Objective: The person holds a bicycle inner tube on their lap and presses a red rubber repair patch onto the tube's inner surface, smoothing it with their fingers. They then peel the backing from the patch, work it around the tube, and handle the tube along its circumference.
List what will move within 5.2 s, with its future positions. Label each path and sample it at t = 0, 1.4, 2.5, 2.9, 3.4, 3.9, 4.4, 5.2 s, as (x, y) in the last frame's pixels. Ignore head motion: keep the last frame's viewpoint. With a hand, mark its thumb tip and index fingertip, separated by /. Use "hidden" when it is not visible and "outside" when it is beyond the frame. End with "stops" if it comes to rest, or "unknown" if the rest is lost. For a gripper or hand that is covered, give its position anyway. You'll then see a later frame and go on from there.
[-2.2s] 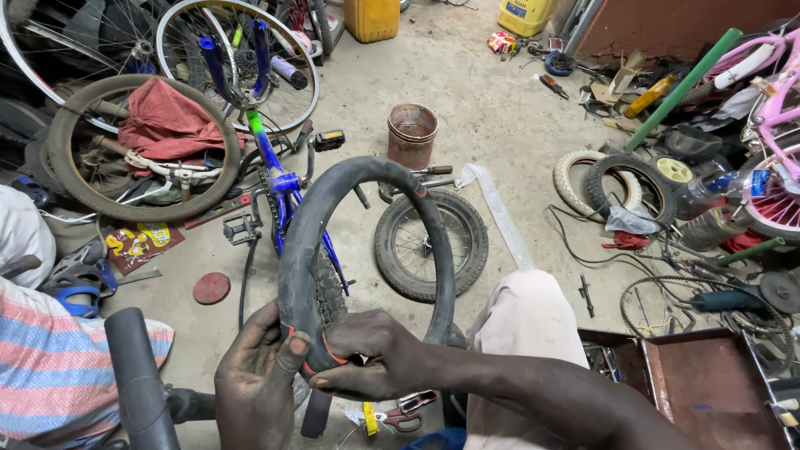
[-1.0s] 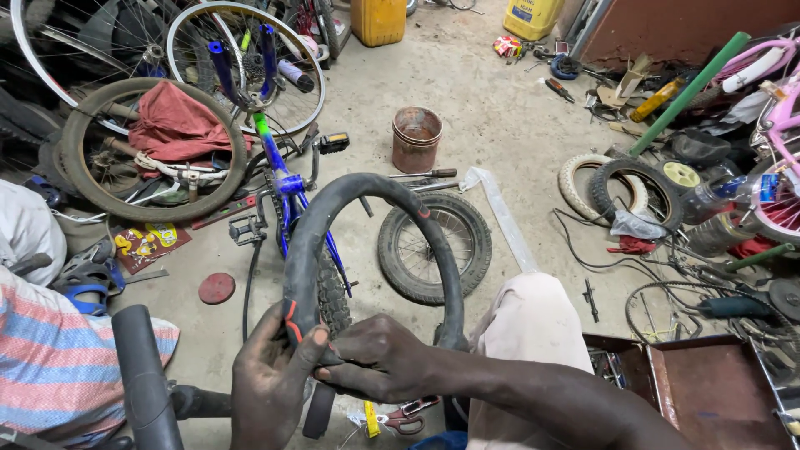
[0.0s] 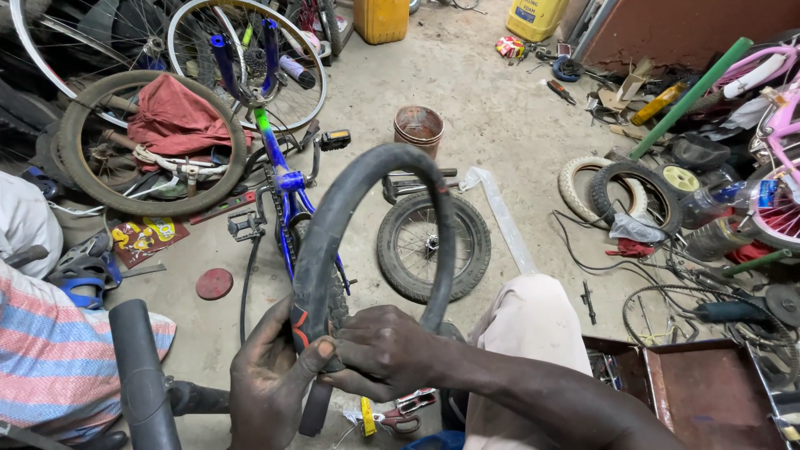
black bicycle inner tube: (321, 238) (320, 231) (329, 245) (338, 252) (337, 271) (328, 289) (314, 273) (320, 254)
left hand: (328, 351)/(313, 297) (332, 351)/(314, 296) (333, 344)/(315, 290) (339, 342)/(323, 292) (325, 336)/(319, 292) (331, 335)/(341, 324) (320, 336)/(315, 310) (325, 351)/(319, 334)
right hand: (330, 375)/(350, 365) (332, 366)/(342, 367) (326, 389)/(340, 363) (329, 379)/(325, 354) (328, 387)/(329, 381) (332, 409)/(336, 407) (328, 407)/(331, 384) (344, 379)/(341, 362)

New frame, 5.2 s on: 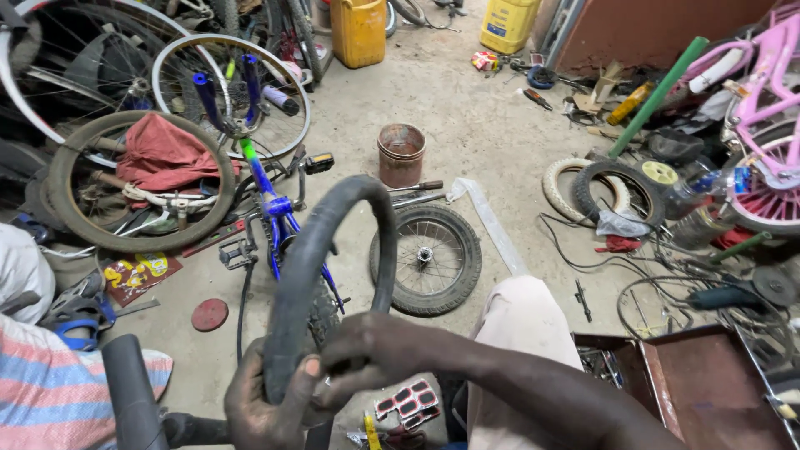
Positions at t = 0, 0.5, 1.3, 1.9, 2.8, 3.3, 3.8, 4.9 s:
black bicycle inner tube: (301, 275) (360, 274) (385, 268) (389, 265) (383, 269) (381, 274) (379, 277) (389, 270)
left hand: (311, 371)/(305, 354) (374, 370)/(356, 348) (372, 378)/(358, 338) (374, 361)/(372, 361) (364, 355)/(373, 353) (364, 368)/(369, 378) (364, 366)/(368, 365) (381, 364)/(389, 351)
right hand: (331, 397)/(328, 380) (360, 296)/(336, 298) (412, 228)/(394, 244) (421, 222)/(396, 229) (413, 217)/(388, 224) (407, 226)/(389, 246) (408, 224)/(387, 244) (416, 223)/(390, 229)

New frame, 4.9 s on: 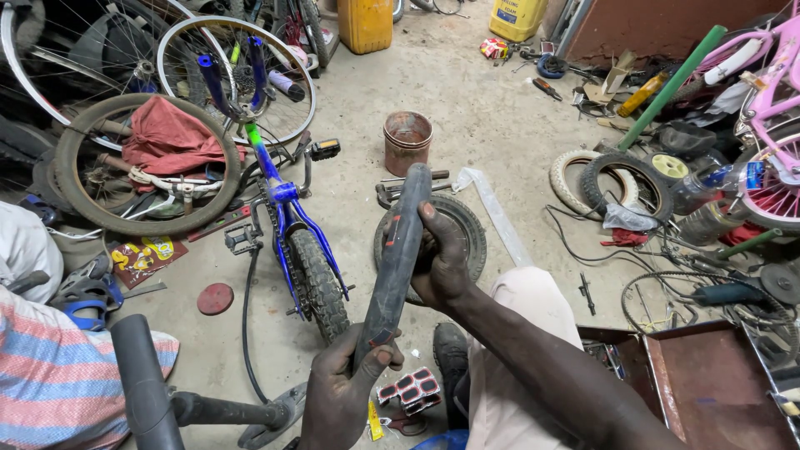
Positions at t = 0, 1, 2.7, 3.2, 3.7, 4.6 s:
black bicycle inner tube: (400, 256) (410, 235) (363, 244) (363, 244) (304, 235) outside
left hand: (391, 350)/(398, 338) (386, 344)/(371, 314) (363, 339)/(341, 307) (362, 338)/(343, 308) (326, 330)/(313, 317) outside
right hand: (428, 208)/(401, 215) (434, 211)/(388, 228) unknown

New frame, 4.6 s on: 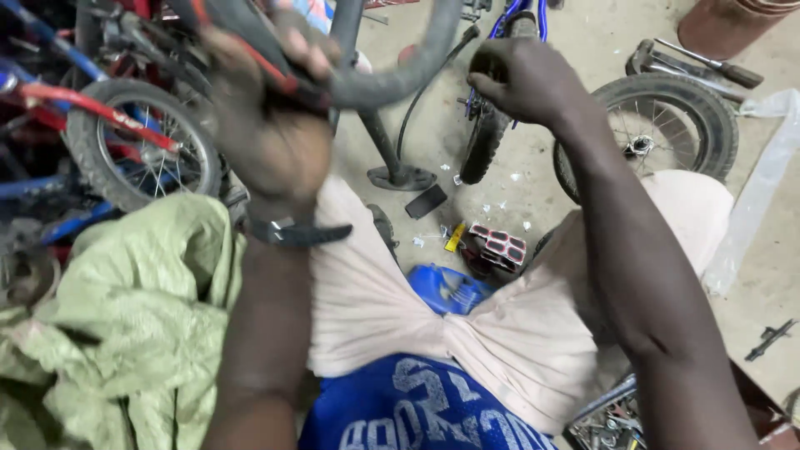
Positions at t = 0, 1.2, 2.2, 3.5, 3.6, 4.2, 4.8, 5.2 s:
black bicycle inner tube: (356, 85) outside outside outside outside outside outside outside
black pump hose with nozzle: (419, 94) (407, 78) (438, 72) (429, 85) (448, 98) (440, 104) (437, 99) (431, 79)
left hand: (224, 47)/(269, 15) outside outside outside outside outside outside outside
right hand: (479, 72)/(482, 64) (366, 100)/(374, 98) outside outside (423, 6)/outside (425, 25)/outside (421, 18)/(427, 5) outside

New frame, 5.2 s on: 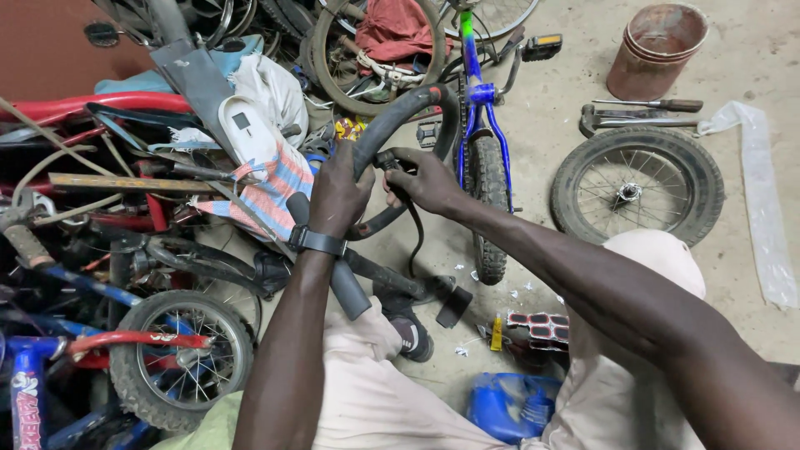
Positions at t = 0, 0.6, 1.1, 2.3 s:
black bicycle inner tube: (381, 131) (380, 139) (351, 143) (260, 183)
black pump hose with nozzle: (419, 228) (408, 236) (385, 245) (311, 256)
left hand: (370, 170)/(360, 160) (382, 169)/(366, 156) (372, 176)/(349, 155) (276, 181)/(271, 167)
right hand: (386, 176)/(381, 159) (376, 175)/(374, 158) (376, 191)/(368, 156) (309, 251)/(301, 241)

